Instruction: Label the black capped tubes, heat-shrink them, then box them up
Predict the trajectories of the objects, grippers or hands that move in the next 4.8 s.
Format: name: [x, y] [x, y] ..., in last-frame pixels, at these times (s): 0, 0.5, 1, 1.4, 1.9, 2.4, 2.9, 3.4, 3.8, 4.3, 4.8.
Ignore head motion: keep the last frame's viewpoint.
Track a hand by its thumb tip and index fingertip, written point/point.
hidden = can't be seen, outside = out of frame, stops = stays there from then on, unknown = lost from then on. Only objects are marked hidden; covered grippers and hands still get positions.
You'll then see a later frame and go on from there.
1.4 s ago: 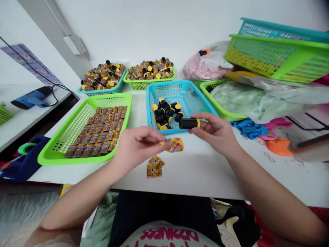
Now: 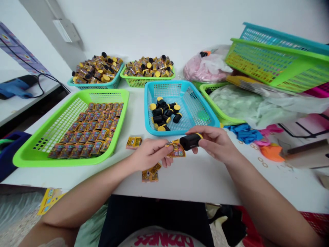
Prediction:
black tube with yellow cap: [191, 141] [183, 142] [178, 148] [169, 149] [170, 148] [170, 149] [165, 153] [108, 106] hidden hidden hidden
black tube with yellow cap: hidden hidden hidden hidden hidden hidden hidden [177, 116] [181, 118] [191, 114] [190, 118]
yellow printed label sleeve: [176, 149] [168, 141] [162, 149] [166, 149] [167, 149] [168, 151] [164, 155] [110, 107] hidden hidden hidden
left hand: [174, 148]/[170, 159] [177, 149]/[180, 144] [177, 161]/[172, 145] [173, 160]/[174, 144] [176, 155]/[168, 131] [179, 159]/[167, 123] [179, 163]/[175, 133] [122, 112]/[118, 108] [125, 106]/[123, 106] [161, 195]/[157, 165] [144, 183]/[154, 175]
right hand: [197, 142]/[186, 134] [186, 147]/[182, 137] [180, 151]/[176, 143] [171, 156]/[171, 146] [174, 153]/[173, 140] [170, 177]/[169, 144] [167, 164]/[162, 149] [174, 123]/[172, 115] [178, 125]/[175, 121] [188, 122]/[187, 114] [187, 125]/[185, 118]

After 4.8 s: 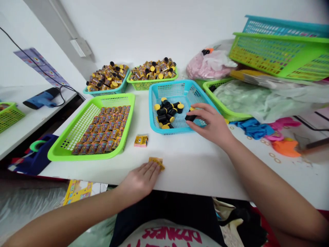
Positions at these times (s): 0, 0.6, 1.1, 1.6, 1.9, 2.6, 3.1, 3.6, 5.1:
black tube with yellow cap: [191, 115] [192, 116] [188, 127] [186, 134] [183, 134] [176, 136] [171, 140] [165, 141] [111, 96]
yellow printed label sleeve: [156, 163] [172, 135] [175, 144] [174, 142] [174, 144] [165, 139] [165, 143] [165, 144] [112, 98]
left hand: [151, 176]/[160, 170] [174, 140]/[170, 140] [176, 145]/[169, 143] [172, 141]/[168, 152] [172, 143]/[169, 150] [175, 147]/[177, 139] [175, 149]/[166, 131] [175, 147]/[162, 120] [119, 99]/[116, 100]
right hand: [189, 122]/[186, 115] [194, 118]/[194, 104] [186, 125]/[184, 119] [188, 129]/[181, 124] [183, 130]/[179, 126] [174, 142]/[172, 130] [177, 143]/[174, 131] [168, 153]/[161, 139] unknown

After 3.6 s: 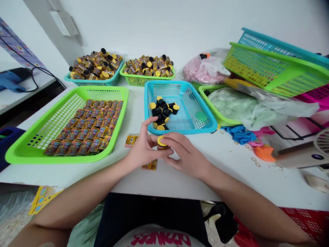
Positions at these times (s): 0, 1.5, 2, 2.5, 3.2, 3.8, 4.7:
black tube with yellow cap: [162, 143] [101, 87] hidden hidden hidden hidden hidden
black tube with yellow cap: hidden hidden hidden hidden [174, 114] [190, 128] [168, 145]
yellow printed label sleeve: [162, 148] [102, 89] hidden hidden hidden hidden hidden
yellow printed label sleeve: [150, 165] [150, 165] [150, 165] [150, 160] [154, 161] [171, 139] [166, 147]
left hand: [173, 151]/[159, 121] [111, 92]/[107, 93] [116, 100]/[113, 94] [160, 200]/[153, 166] [148, 166]/[153, 164] [170, 136]/[170, 145] [173, 154]/[167, 120]

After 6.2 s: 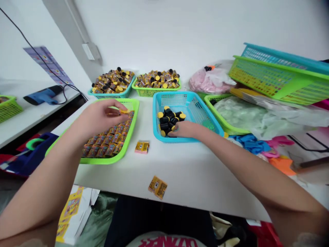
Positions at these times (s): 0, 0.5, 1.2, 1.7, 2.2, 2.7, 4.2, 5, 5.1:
black tube with yellow cap: hidden [190, 127] [187, 130] [190, 129] [190, 138] [176, 150] [164, 149] hidden hidden
yellow printed label sleeve: [158, 187] [158, 187] [162, 179] [168, 151] [176, 149] [166, 153] [161, 151] hidden hidden
left hand: [130, 116]/[125, 113] [127, 111]/[122, 112] [159, 196]/[167, 186] [172, 155]/[175, 150] [173, 151]/[172, 129] [176, 160]/[175, 135] [172, 158]/[168, 135] [119, 113]/[116, 113] [119, 114]/[116, 113]
right hand: [170, 135]/[175, 134] [186, 126]/[187, 120] [186, 131]/[184, 124] [192, 129]/[195, 114] [194, 134]/[188, 130] [179, 158]/[175, 145] [167, 163]/[167, 143] [176, 123]/[174, 123] [188, 118]/[183, 119]

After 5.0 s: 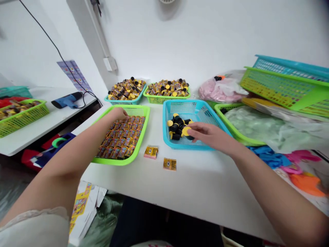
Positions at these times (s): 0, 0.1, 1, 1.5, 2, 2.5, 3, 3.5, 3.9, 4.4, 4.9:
black tube with yellow cap: [189, 133] [195, 132] [205, 144] [205, 143] [191, 148] [186, 155] [182, 157] [182, 160] [177, 163] [175, 163] [172, 164]
yellow printed label sleeve: [170, 164] [170, 164] [172, 162] [191, 149] [183, 151] [179, 154] [175, 156] [182, 162] [175, 163] [174, 164] [170, 166]
left hand: [131, 119]/[128, 118] [131, 120]/[128, 118] [168, 172]/[174, 173] [188, 145]/[185, 152] [180, 150]/[182, 150] [184, 166]/[185, 138] [185, 167]/[182, 134] [185, 168]/[174, 130] [193, 177]/[192, 143] [186, 173]/[185, 138] [182, 178]/[182, 152]
right hand: [186, 131]/[184, 131] [198, 127]/[193, 127] [213, 143]/[203, 135] [213, 145]/[207, 136] [192, 152]/[197, 144] [190, 160]/[188, 149] [188, 163]/[184, 151] [178, 175]/[179, 151] [177, 178]/[177, 158] [182, 174]/[173, 167] [176, 177]/[170, 168]

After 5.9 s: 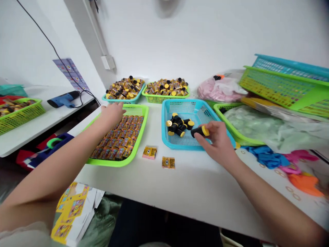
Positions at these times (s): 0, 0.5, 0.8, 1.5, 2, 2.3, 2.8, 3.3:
black tube with yellow cap: [200, 131] [203, 145] [205, 146] [195, 150] [187, 158] [185, 160] [183, 172] [181, 168]
yellow printed label sleeve: [168, 163] [171, 162] [173, 161] [180, 157] [178, 158] [177, 161] [181, 175] [182, 177]
left hand: [126, 112]/[125, 107] [167, 170]/[178, 169] unknown
right hand: [197, 136]/[205, 129] [199, 151]/[201, 145] [200, 151]/[203, 146] [203, 149]/[197, 141] [192, 165]/[189, 153] [188, 165]/[188, 154] [198, 180]/[195, 170] [182, 177]/[179, 162]

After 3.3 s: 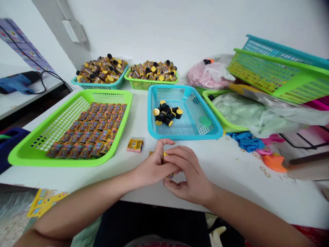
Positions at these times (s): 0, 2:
left hand: [182, 165]/[174, 144] [103, 100]/[101, 96]
right hand: [169, 171]/[165, 157] [191, 122]/[193, 114]

